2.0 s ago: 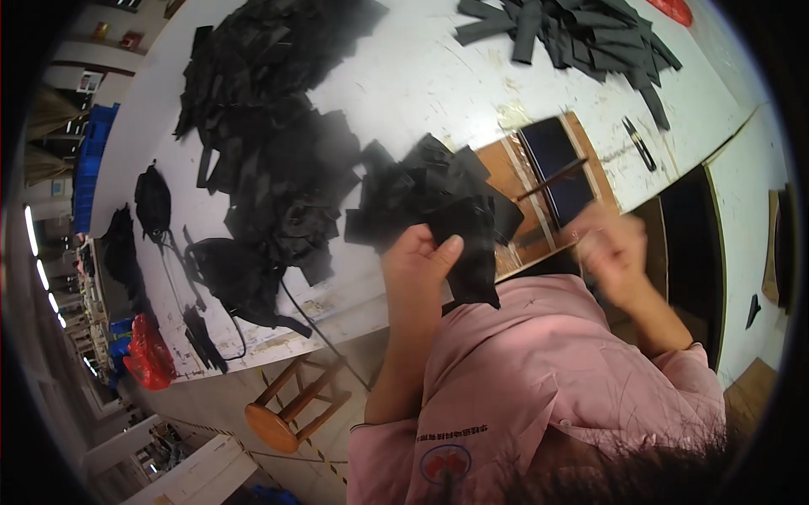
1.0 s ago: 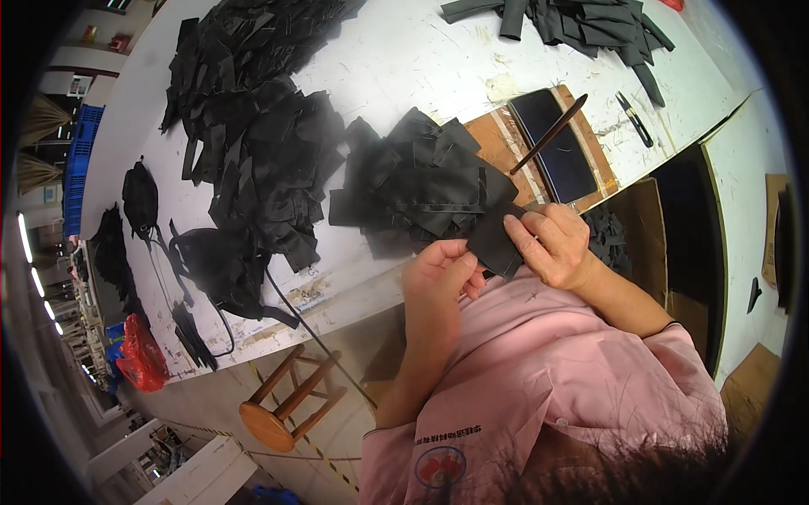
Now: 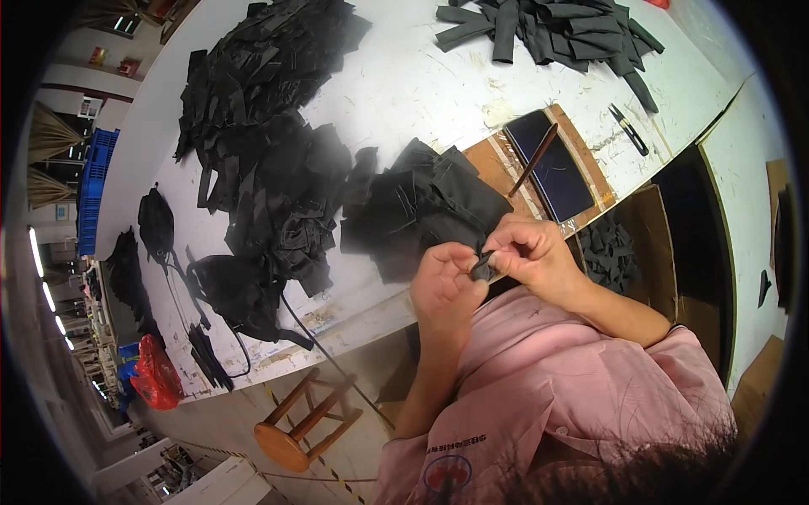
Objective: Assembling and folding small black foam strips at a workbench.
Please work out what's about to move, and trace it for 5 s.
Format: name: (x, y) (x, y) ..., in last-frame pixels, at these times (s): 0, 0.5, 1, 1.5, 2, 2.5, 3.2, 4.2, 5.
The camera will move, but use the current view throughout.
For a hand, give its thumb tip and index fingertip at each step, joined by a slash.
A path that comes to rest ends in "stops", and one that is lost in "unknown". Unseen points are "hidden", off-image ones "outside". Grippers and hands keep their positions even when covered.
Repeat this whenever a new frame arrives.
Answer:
small black fabric sleeve: (483, 265) (473, 252) (479, 265) (491, 263) (514, 262) (519, 254) (524, 150) (516, 163) (531, 155)
left hand: (478, 276)/(462, 252) (458, 266)/(444, 248) (472, 277)/(453, 235) (474, 271)/(466, 253) (510, 279)/(495, 233) (501, 257)/(495, 244) (493, 133)/(487, 114) (490, 156)/(489, 130) (519, 151)/(511, 140)
right hand: (492, 259)/(489, 254) (479, 247)/(488, 265) (494, 257)/(495, 266) (499, 256)/(503, 259) (522, 252)/(523, 253) (526, 246)/(532, 242) (526, 112)/(527, 147) (512, 132)/(519, 160) (540, 163)/(537, 130)

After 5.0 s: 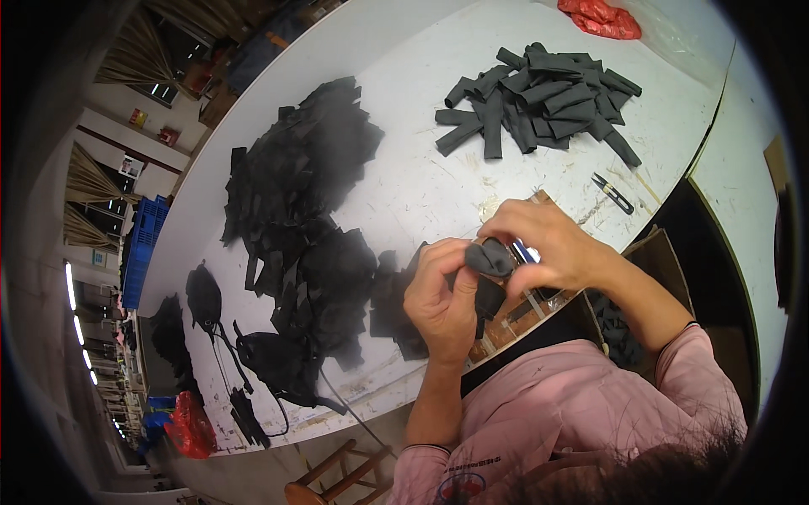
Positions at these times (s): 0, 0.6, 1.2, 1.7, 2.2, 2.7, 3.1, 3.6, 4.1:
small black fabric sleeve: (489, 261) (495, 269) (493, 267) (496, 271) (500, 269) (498, 270) (484, 273) (484, 280) (477, 290)
left hand: (478, 261)/(472, 253) (503, 267)/(502, 251) (504, 261)/(505, 248) (505, 270)/(504, 250) (496, 267)/(497, 244) (479, 252)/(484, 239) (453, 256)/(457, 248) (471, 261)/(469, 246) (461, 260)/(462, 252)
right hand: (495, 266)/(497, 238) (500, 276)/(501, 258) (497, 272)/(497, 259) (506, 278)/(510, 261) (504, 275)/(511, 264) (505, 276)/(511, 261) (499, 285)/(503, 258) (493, 283)/(508, 264) (486, 284)/(507, 267)

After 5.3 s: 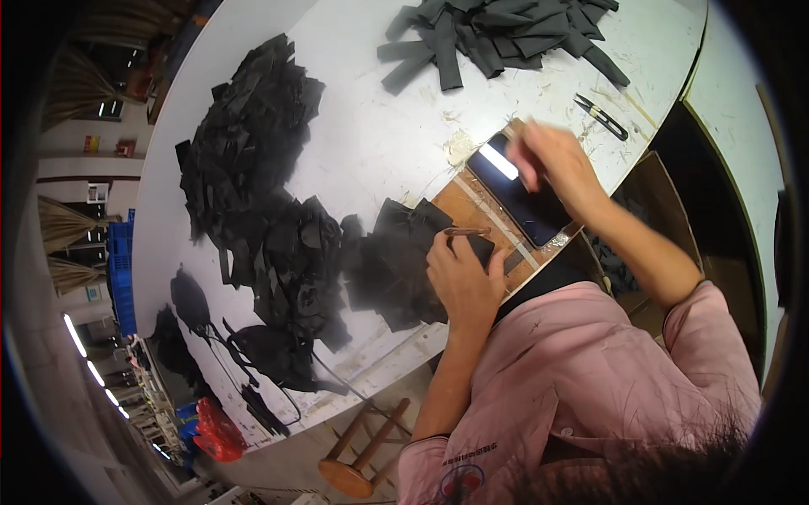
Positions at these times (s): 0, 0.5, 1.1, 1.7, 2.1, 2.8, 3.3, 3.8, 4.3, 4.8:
small black fabric sleeve: (473, 250) (448, 280) (493, 317) (496, 325) (496, 329) (501, 335) (509, 340) (453, 331) (454, 315) (441, 306)
left hand: (493, 252)/(465, 238) (443, 285)/(438, 278) (446, 308)/(467, 302) (471, 326)/(475, 314) (470, 334)/(473, 323) (472, 333)/(477, 326) (476, 340)/(474, 331) (451, 326)/(445, 324) (454, 322)/(442, 310) (441, 317)/(429, 309)
right hand: (525, 116)/(510, 161) (500, 300)/(502, 285) (492, 307)/(502, 302) (491, 315)/(501, 305) (493, 322)/(501, 311) (497, 334)/(504, 323) (493, 335)/(496, 323) (458, 336)/(460, 323) (457, 300)/(455, 296) (444, 308)/(456, 312)

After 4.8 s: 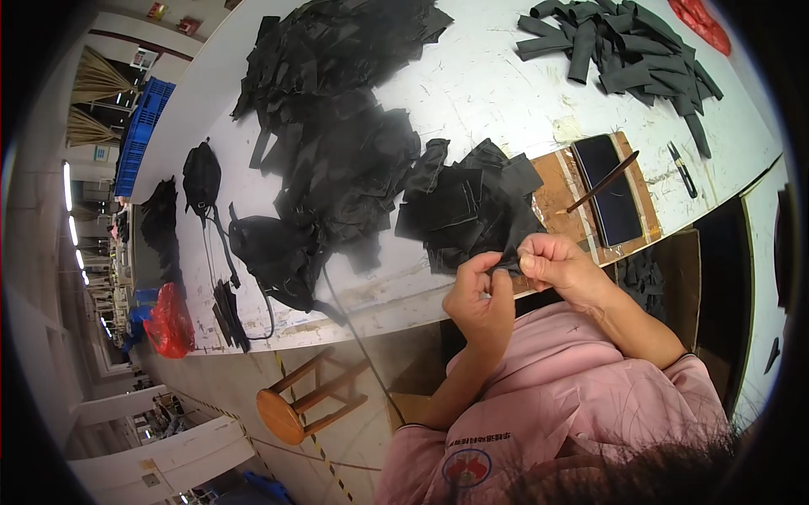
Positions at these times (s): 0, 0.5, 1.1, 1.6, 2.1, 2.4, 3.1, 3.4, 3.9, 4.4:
small black fabric sleeve: (511, 259) (541, 280) (588, 341) (594, 174) (583, 157) (591, 176) (611, 164) (584, 161) (567, 169) (598, 172)
left hand: (500, 272)/(493, 258) (536, 289)/(533, 264) (579, 325)/(591, 292) (571, 147)/(583, 119) (549, 146)/(559, 117) (568, 179)/(578, 145) (564, 147)/(590, 120) (560, 147)/(574, 119) (548, 161)/(557, 148) (582, 177)/(584, 159)
right hand: (522, 258)/(526, 270) (551, 262)/(552, 268) (600, 279)/(593, 285) (607, 140)/(601, 168) (602, 133)/(597, 164) (610, 148)/(600, 177) (610, 137)/(608, 164) (602, 142)/(602, 169) (579, 160)/(578, 180) (608, 193)/(612, 173)

